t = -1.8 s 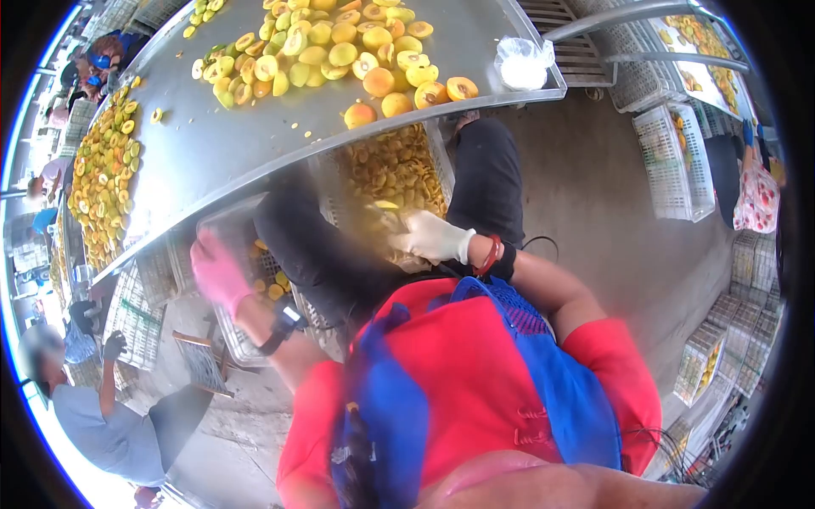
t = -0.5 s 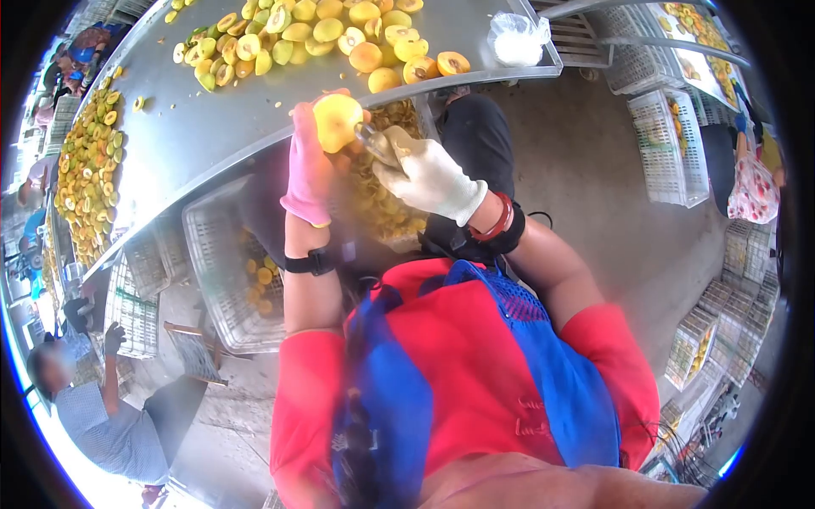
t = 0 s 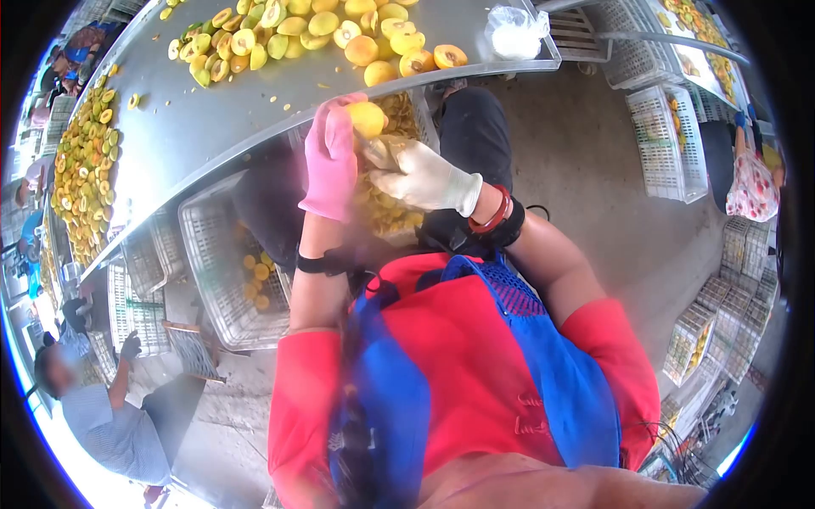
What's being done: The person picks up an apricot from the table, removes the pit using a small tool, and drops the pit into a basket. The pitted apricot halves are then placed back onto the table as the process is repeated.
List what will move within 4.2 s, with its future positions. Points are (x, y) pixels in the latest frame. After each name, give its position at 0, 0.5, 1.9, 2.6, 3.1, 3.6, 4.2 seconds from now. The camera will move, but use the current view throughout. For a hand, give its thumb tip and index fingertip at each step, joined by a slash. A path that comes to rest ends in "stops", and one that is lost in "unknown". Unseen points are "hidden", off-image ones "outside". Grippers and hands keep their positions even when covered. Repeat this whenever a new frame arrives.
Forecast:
small pitting knife: (371, 150) (378, 169) (395, 179) (397, 137) (378, 131) (399, 145) (400, 144)
yellow-orange apricot half: (364, 120) (368, 140) hidden hidden hidden hidden hidden
yellow-orange apricot half: (362, 51) (362, 51) (361, 48) (323, 84) (359, 110) (379, 124) (374, 117)
left hand: (340, 111)/(356, 97) (347, 136)/(362, 121) (379, 54)/(342, 39) (270, 84)/(318, 55) (330, 105)/(360, 89) (353, 94)/(384, 104) (347, 101)/(368, 94)
right hand: (370, 173)/(369, 163) (381, 201)/(375, 197) (396, 196)/(397, 182) (395, 165)/(398, 152) (389, 153)/(395, 133) (401, 165)/(403, 145) (389, 168)/(392, 155)

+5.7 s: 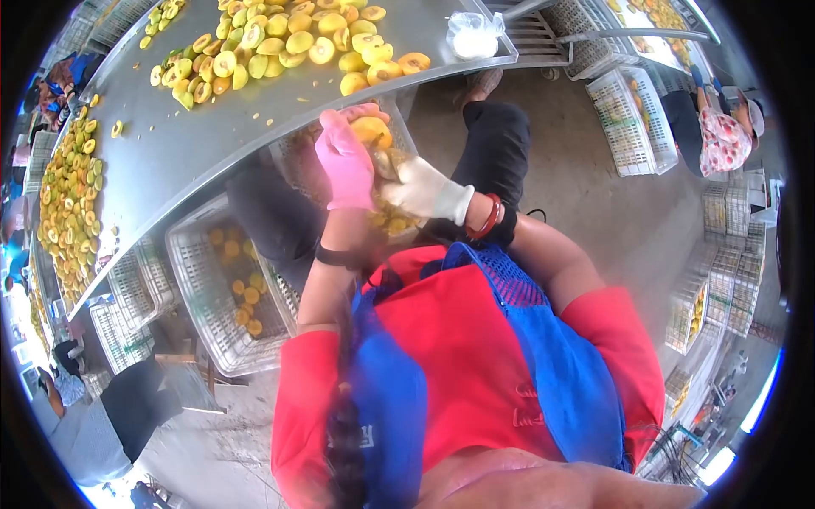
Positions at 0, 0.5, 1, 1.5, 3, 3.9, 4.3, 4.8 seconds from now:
small pitting knife: (383, 164) (398, 158) (391, 161) (388, 155) (411, 172) (390, 127) (385, 148) (371, 175)
yellow-orange apricot half: (371, 132) (390, 132) (384, 129) (381, 128) hidden hidden hidden hidden
orange apricot half: (385, 74) (385, 74) (385, 74) (385, 74) (389, 67) (373, 102) (374, 111) (316, 134)
left hand: (320, 111)/(370, 112) (359, 104)/(393, 114) (355, 108)/(385, 115) (348, 97)/(387, 111) (395, 71)/(372, 61) (342, 95)/(359, 81) (351, 107)/(363, 93) (276, 128)/(303, 115)
right hand: (378, 181)/(373, 173) (392, 182)/(400, 185) (382, 179)/(390, 185) (383, 177)/(396, 183) (405, 185)/(410, 182) (385, 152)/(394, 136) (378, 170)/(377, 171) (371, 199)/(371, 199)

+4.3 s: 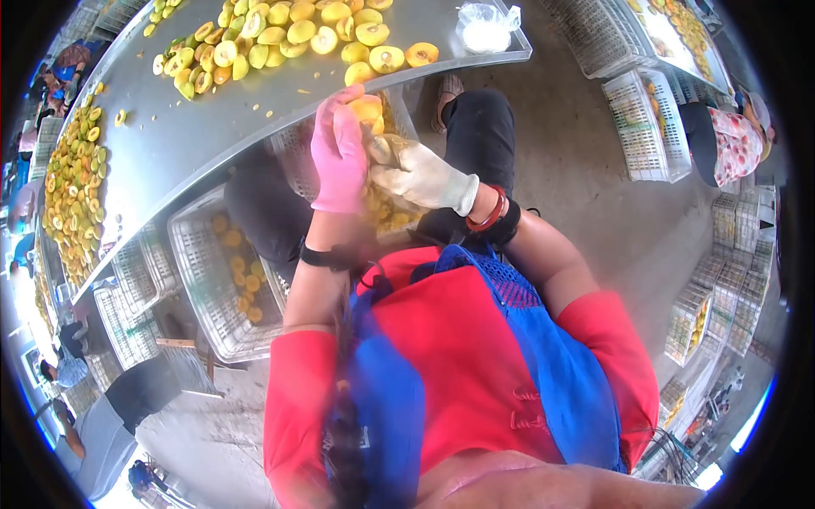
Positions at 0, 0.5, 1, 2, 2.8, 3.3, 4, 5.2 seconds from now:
small pitting knife: (379, 149) (363, 177) (372, 172) (370, 131) (358, 145) (355, 148) (353, 157) (332, 186)
orange apricot half: (365, 112) (307, 134) hidden hidden hidden hidden hidden hidden
yellow apricot half: (360, 74) (360, 74) (360, 74) (333, 109) (344, 122) (338, 126) (340, 131) (303, 152)
left hand: (340, 108)/(356, 90) (264, 128)/(296, 112) (276, 112)/(255, 111) (289, 92)/(332, 77) (322, 127)/(337, 97) (329, 142)/(334, 103) (306, 120)/(342, 105) (250, 132)/(308, 120)
right hand: (371, 172)/(371, 172) (361, 203)/(363, 203) (369, 186)/(374, 174) (368, 161)/(376, 149) (362, 171)/(356, 156) (363, 186)/(363, 185) (352, 182)/(348, 172) (339, 206)/(319, 187)

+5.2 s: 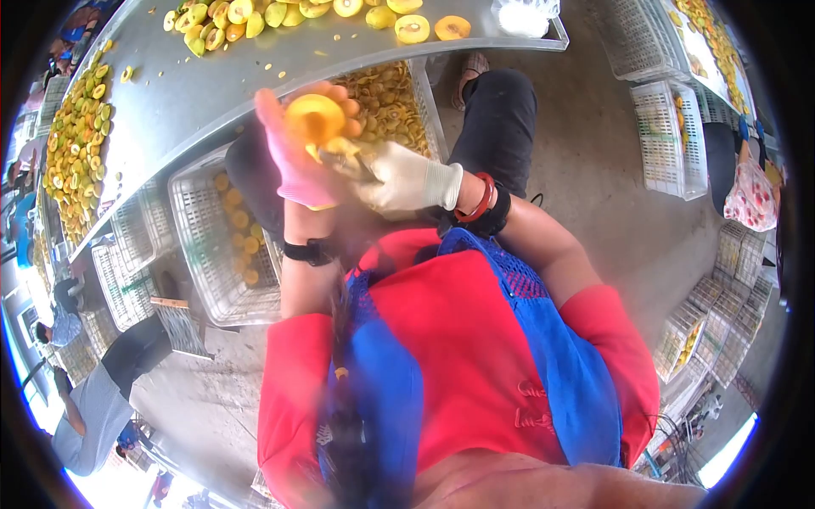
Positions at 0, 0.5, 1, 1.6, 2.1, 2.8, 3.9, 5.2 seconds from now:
small pitting knife: (344, 162) (369, 154) (390, 150) (380, 106) (377, 123) (374, 130) (366, 165) (397, 99)
yellow apricot half: (411, 28) (411, 28) (416, 30) (342, 72) (352, 96) (355, 101) (224, 147) hidden
yellow-green apricot half: (381, 18) (381, 18) (381, 18) (381, 18) (381, 18) (381, 18) (381, 18) (359, 57)
left hand: (258, 96)/(324, 87) (191, 130)/(179, 129) (421, 37)/(397, 12) (330, 60)/(336, 57) (351, 94)/(348, 75) (329, 92)/(355, 77) (180, 149)/(210, 124) (322, 34)/(366, 36)
right hand: (349, 184)/(329, 161) (366, 168)/(373, 159) (389, 169)/(397, 172) (370, 132)/(374, 129) (367, 145)/(369, 137) (364, 155)/(362, 155) (356, 194)/(352, 188) (387, 125)/(396, 121)

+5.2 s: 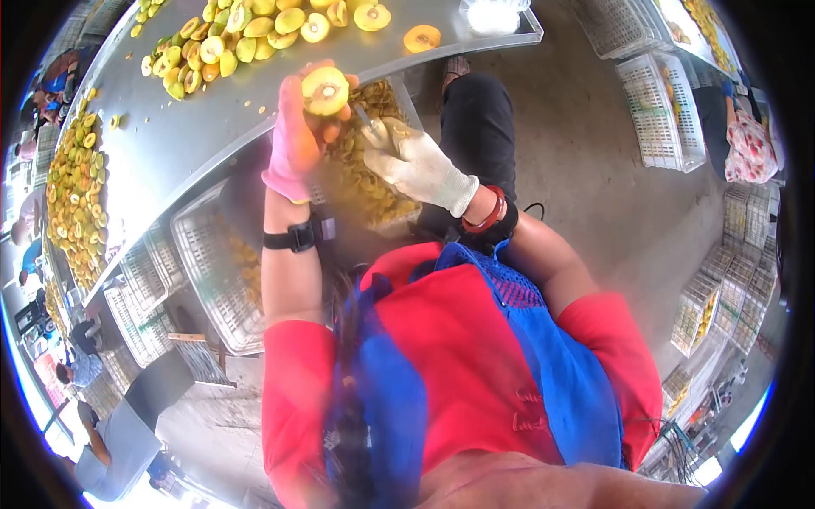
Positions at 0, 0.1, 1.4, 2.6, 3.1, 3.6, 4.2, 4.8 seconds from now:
small pitting knife: (371, 127) (368, 127) (361, 148) (378, 180) (393, 159) (397, 152) (368, 120) (360, 126)
yellow-green apricot half: (325, 92) (332, 109) (340, 126) hidden hidden hidden hidden hidden
yellow apricot half: (372, 17) (372, 17) (372, 17) (372, 17) (375, 14) (366, 32) (316, 93) (321, 108)
left hand: (284, 76)/(330, 67) (288, 92)/(335, 82) (326, 140)/(333, 99) (171, 199)/(154, 210) (379, 17)/outside (374, 37)/(363, 18) (258, 83)/(312, 57) (270, 94)/(327, 83)
right hand: (364, 156)/(373, 148) (363, 159)/(375, 147) (359, 174)/(358, 160) (375, 201)/(376, 184) (394, 182)/(390, 169) (394, 167)/(390, 154) (379, 157)/(379, 149) (362, 155)/(366, 143)

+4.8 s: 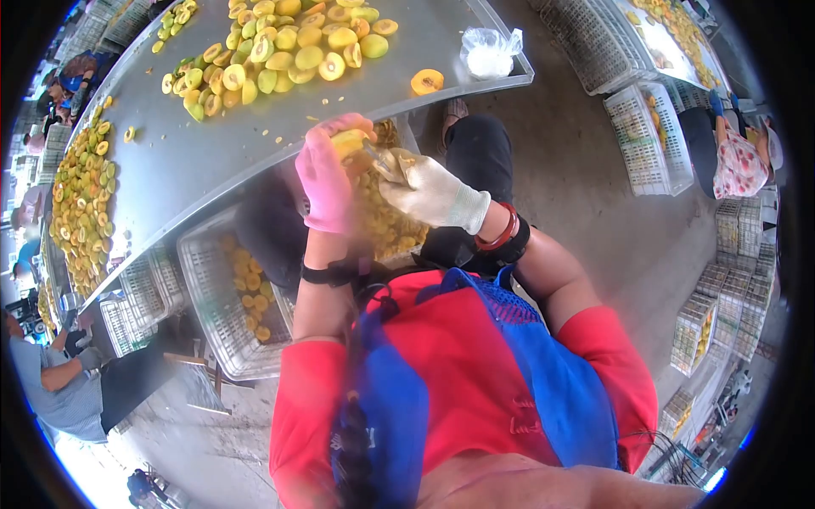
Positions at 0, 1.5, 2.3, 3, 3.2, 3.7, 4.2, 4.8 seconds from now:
small pitting knife: (381, 160) (384, 198) (365, 224) (387, 219) (397, 221) (409, 207) (366, 166) (367, 182)
yellow apricot half: (349, 143) (380, 168) (234, 218) hidden hidden hidden hidden hidden
orange apricot half: (427, 81) (427, 81) (427, 81) (427, 81) (432, 82) (380, 80) (332, 147) (353, 155)
left hand: (309, 125)/(354, 121) (351, 158)/(383, 152) (196, 213)/(224, 199) (374, 99)/(350, 69) (445, 81)/(416, 58) (395, 69)/(378, 67) (289, 131)/(333, 114) (326, 156)/(347, 137)
right hand: (382, 186)/(385, 176) (382, 228)/(378, 228) (369, 245)/(363, 233) (397, 233)/(398, 223) (399, 234)/(401, 223) (404, 215)/(406, 204) (374, 193)/(375, 184) (367, 206)/(365, 185)

